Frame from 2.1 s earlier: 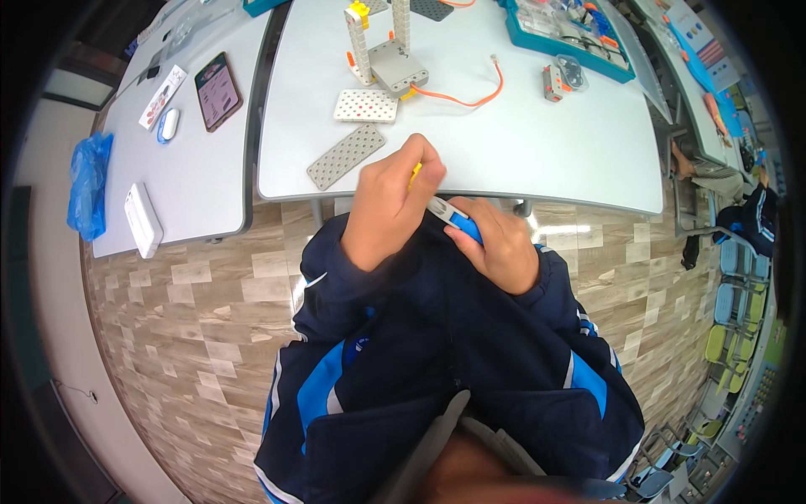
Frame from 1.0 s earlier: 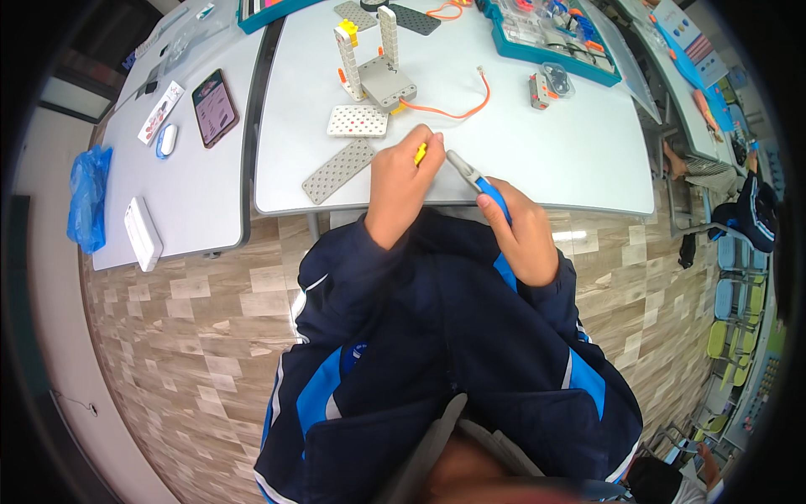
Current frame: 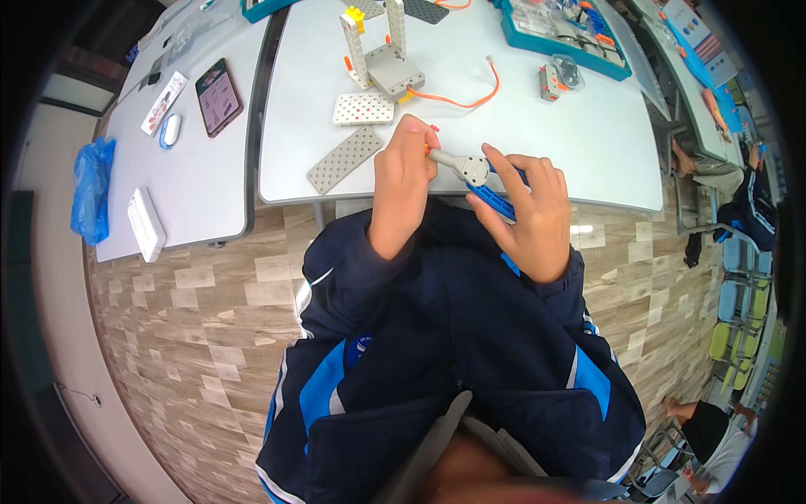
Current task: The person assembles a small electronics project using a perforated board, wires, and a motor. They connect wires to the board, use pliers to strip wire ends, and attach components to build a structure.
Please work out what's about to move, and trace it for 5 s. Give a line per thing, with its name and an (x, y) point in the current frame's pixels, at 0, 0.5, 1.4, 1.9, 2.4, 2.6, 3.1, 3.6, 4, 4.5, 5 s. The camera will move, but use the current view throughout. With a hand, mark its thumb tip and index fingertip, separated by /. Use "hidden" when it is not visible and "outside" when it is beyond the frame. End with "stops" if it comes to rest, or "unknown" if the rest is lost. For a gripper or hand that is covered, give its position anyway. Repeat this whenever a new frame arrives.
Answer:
blue-handled pliers: (485, 180) (481, 229) (496, 190) (541, 140) stops
small yellow connector block: (355, 141) (305, 145) (420, 165) (423, 140) (427, 137) (424, 141) (378, 150) (386, 156) (393, 160) (379, 151) (379, 151)
left hand: (411, 121)/(430, 149) (308, 106)/(349, 122) (445, 148)/(430, 162) (429, 130)/(417, 129) (434, 132)/(426, 125) (436, 136)/(431, 106) (400, 140)/(399, 112) (417, 152)/(410, 127) (400, 171)/(394, 148) (366, 124)/(361, 103) (386, 119)/(375, 101)
right hand: (480, 198)/(490, 150) (497, 200)/(473, 254) (505, 206)/(495, 186) (538, 163)/(546, 131) (528, 152)/(535, 124) (461, 150)/(456, 123) (439, 141)/(437, 135) outside outside (460, 62)/(462, 52) (450, 119)/(447, 108)

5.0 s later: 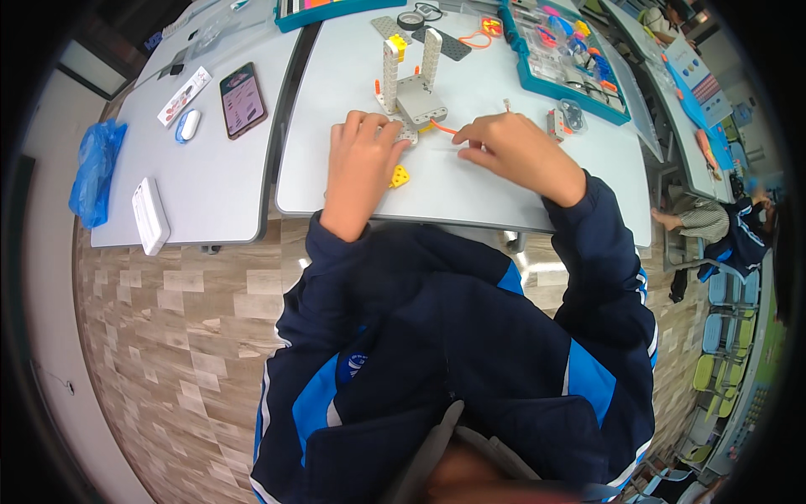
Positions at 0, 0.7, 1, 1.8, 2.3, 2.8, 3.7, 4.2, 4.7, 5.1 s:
small yellow connector block: (398, 176) (409, 196) (461, 180) (602, 31) hidden hidden hidden hidden hidden hidden
left hand: (405, 147)/(398, 128) (387, 158)/(391, 147) (455, 191)/(454, 187) (483, 192)/(479, 173) (480, 198)/(478, 182) (481, 201)/(479, 183) (482, 200)/(479, 184) (482, 200)/(480, 182) (484, 188)/(484, 177) (406, 155)/(403, 141)
right hand: (466, 153)/(463, 143) (417, 203)/(410, 188) (473, 193)/(475, 175) (602, 33)/(603, 29) (588, 33)/(587, 31) (591, 37)/(592, 37) (587, 35)/(588, 36) (592, 32)/(589, 29) (556, 80)/(551, 72) (465, 157)/(469, 133)

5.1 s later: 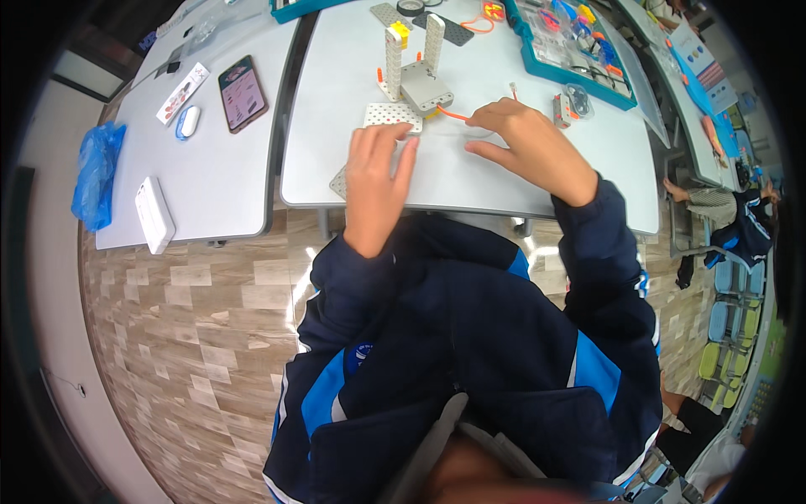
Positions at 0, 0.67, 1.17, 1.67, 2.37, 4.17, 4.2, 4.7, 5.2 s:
perforated beam frame with yellow connectors: (408, 60) (416, 54) (417, 53) (417, 52) (436, 45) (476, 170) (482, 180) (435, 168) (476, 225)
gray electronics box with orange cable: (427, 89) (424, 84) (427, 78) (430, 79) (427, 84) (474, 76) stops
orange axle peg: (380, 74) hidden hidden hidden hidden (417, 112) (425, 122) (370, 137) (472, 173)
orange axle peg: (419, 57) hidden hidden hidden hidden (477, 108) (482, 116) (480, 145) hidden
left hand: (411, 143)/(408, 128) (419, 52)/(418, 44) (416, 53)/(417, 51) (422, 54)/(422, 42) (393, 33)/(416, 38) (419, 121)/(472, 77) (431, 133)/(480, 91) (382, 140)/(430, 106) (446, 174)/(447, 173)
right hand: (471, 144)/(475, 120) (415, 102)/(447, 87) (414, 96)/(446, 80) (422, 90)/(448, 73) (430, 65)/(430, 88) (522, 140)/(519, 136) (513, 138)/(508, 137) (485, 143)/(471, 161) (438, 181)/(455, 195)

